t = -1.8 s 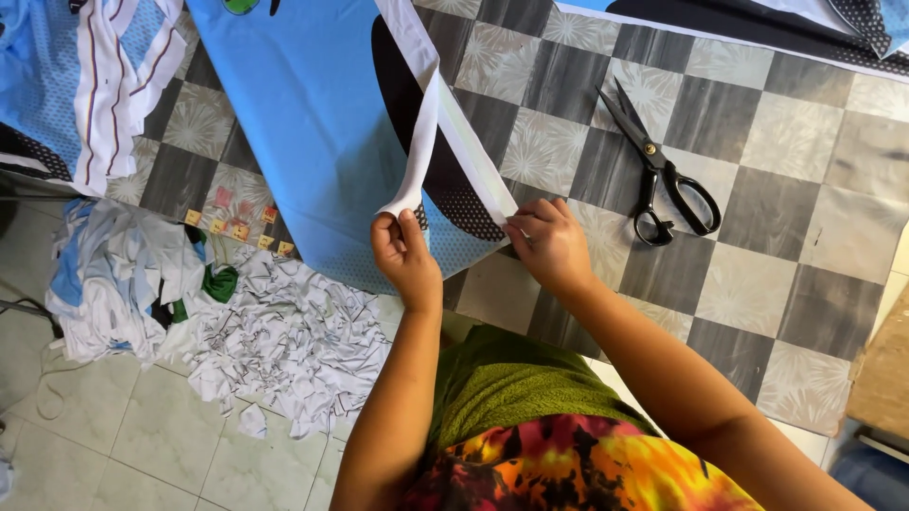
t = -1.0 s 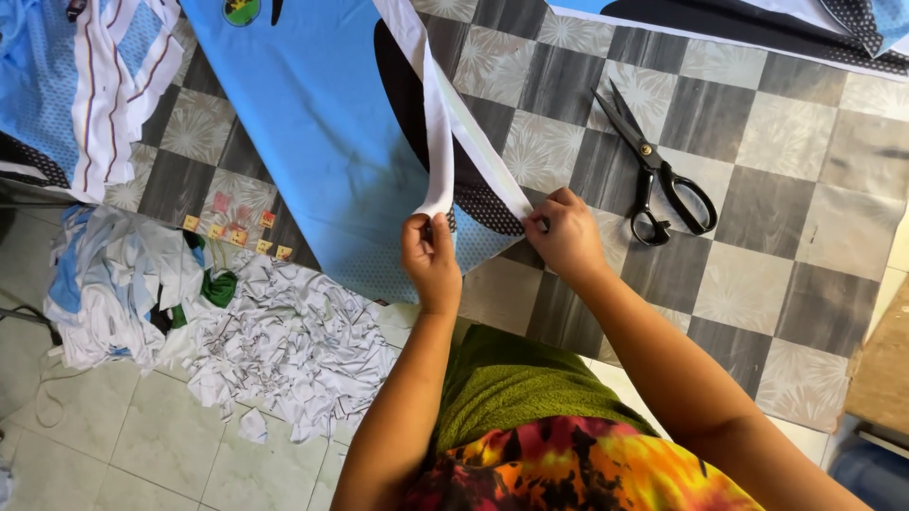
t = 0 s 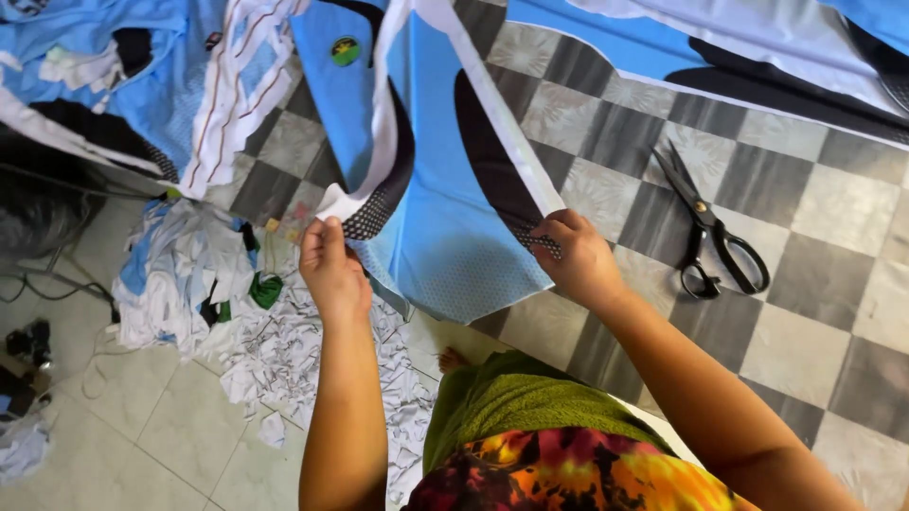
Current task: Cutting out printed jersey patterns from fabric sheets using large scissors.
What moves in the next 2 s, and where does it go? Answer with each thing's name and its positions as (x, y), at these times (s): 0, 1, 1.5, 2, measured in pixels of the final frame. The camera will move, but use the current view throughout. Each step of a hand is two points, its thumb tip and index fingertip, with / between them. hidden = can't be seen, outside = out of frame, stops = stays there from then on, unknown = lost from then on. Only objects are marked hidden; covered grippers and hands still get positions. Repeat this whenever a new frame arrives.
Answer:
blue jersey panel with crest and size tag: (355, 142) (168, 87) outside outside
left hand: (334, 217)/(334, 215) (116, 9)/outside outside outside
right hand: (536, 250)/(539, 238) outside outside outside

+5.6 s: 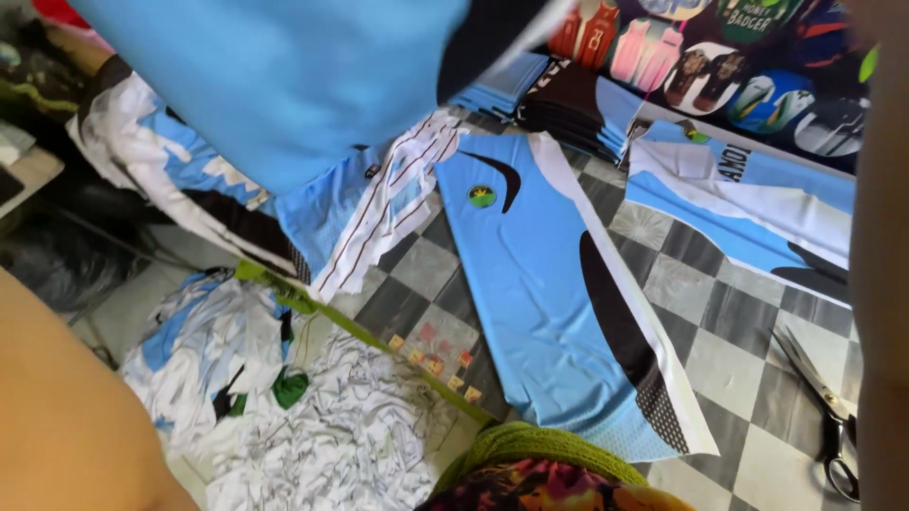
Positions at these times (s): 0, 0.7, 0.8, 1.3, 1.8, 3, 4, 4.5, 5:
blue jersey panel with crest and size tag: (298, 78) (459, 307) (451, 300) (438, 283) (438, 283) (437, 267) (395, 246) (586, 333) (662, 221)
blue jersey panel with crest and white border: (561, 298) (561, 298) (561, 298) (561, 298) (571, 305) (896, 424) (740, 262) stops
left hand: (51, 106)/(72, 142) (449, 443)/(445, 435) (424, 397)/(418, 391) (624, 481)/(617, 473) (699, 441)/(702, 427) (460, 338)/(449, 309) (428, 368)/(440, 344) (381, 264)/(401, 243) (450, 46)/(478, 30)

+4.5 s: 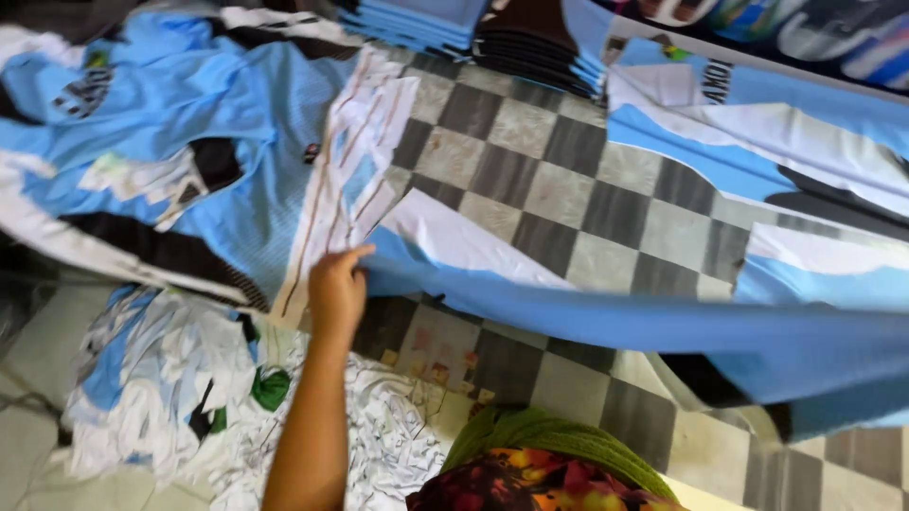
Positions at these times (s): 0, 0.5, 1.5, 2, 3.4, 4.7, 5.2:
large black-handled scissors: hidden hidden hidden hidden (804, 486) (756, 454) (749, 446)
blue jersey panel with crest and size tag: (611, 319) (678, 177) (570, 251) (600, 275) (605, 310) (597, 312) (596, 314)
blue jersey panel with crest and white border: (831, 270) (831, 270) outside outside outside stops
left hand: (355, 273)/(373, 244) outside (597, 333)/(586, 296) (690, 420)/(681, 370) (712, 398)/(713, 394) (714, 400)/(716, 396) (717, 402)/(721, 397)

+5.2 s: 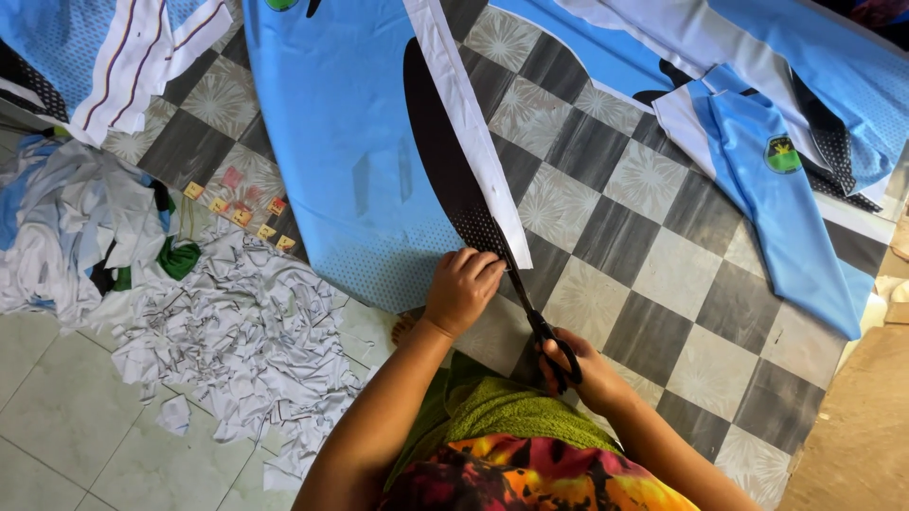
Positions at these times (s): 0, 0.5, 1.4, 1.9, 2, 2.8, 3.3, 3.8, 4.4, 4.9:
large black-handled scissors: (538, 325) (534, 312) (529, 289) (519, 273) (518, 271) (503, 236) (499, 226) (496, 217) (483, 197) (477, 179)
blue jersey panel with crest and size tag: (376, 149) (370, 140) (371, 133) (366, 131) (365, 131) (358, 121) (355, 116) (349, 107) (340, 97) (339, 98)
right hand: (544, 339)/(539, 353) (538, 339)/(544, 351) (535, 313)/(537, 327) (522, 300)/(528, 312) (522, 295)/(526, 310) (511, 259)/(511, 272) (505, 250)/(506, 264) (497, 243)/(502, 256) (486, 217)/(495, 235) (478, 201)/(488, 217)

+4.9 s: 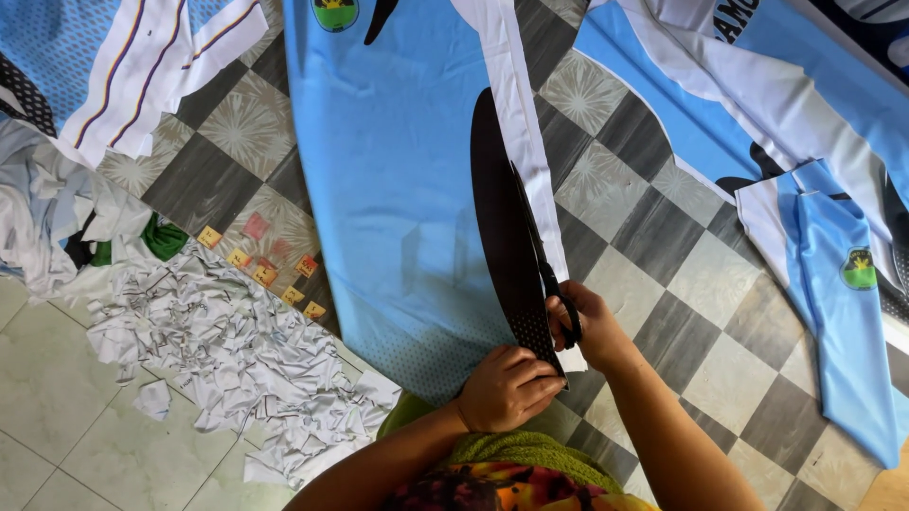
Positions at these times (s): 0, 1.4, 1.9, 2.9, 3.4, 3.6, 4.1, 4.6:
large black-handled scissors: (545, 267) (528, 202) (523, 188) (511, 153) (505, 132) (505, 125) (499, 107) (501, 91)
right hand: (546, 298)/(551, 309) (535, 234)/(535, 253) (530, 223)/(533, 241) (518, 189)/(528, 211) (515, 171)/(524, 194) (516, 165)/(523, 188) (508, 146)/(518, 172) (503, 130)/(515, 155)

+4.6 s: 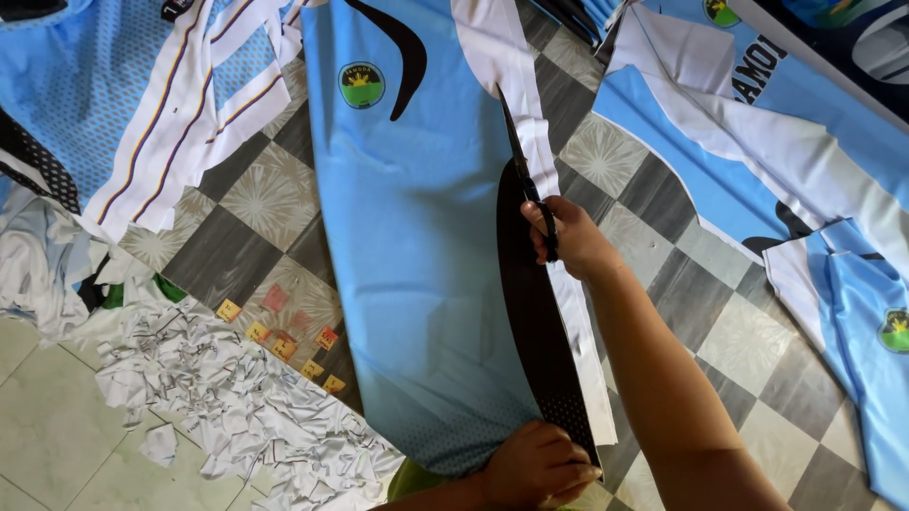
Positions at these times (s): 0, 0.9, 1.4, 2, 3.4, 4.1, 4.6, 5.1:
large black-handled scissors: (530, 187) (560, 190) (707, 379) (729, 398) (699, 377) stops
blue jersey panel with crest and size tag: (438, 248) (451, 256) (414, 237) (381, 286) outside outside (399, 147) (400, 165)
left hand: (592, 475)/(599, 471) (598, 484)/(604, 483) (326, 400)/(318, 385) (212, 461)/(212, 434) unknown
right hand: (524, 202)/(536, 225) (541, 195)/(550, 222) (667, 399)/(702, 384) (680, 420)/(724, 409) outside/(895, 35) outside (628, 371)/(624, 347) (555, 297)/(585, 275)

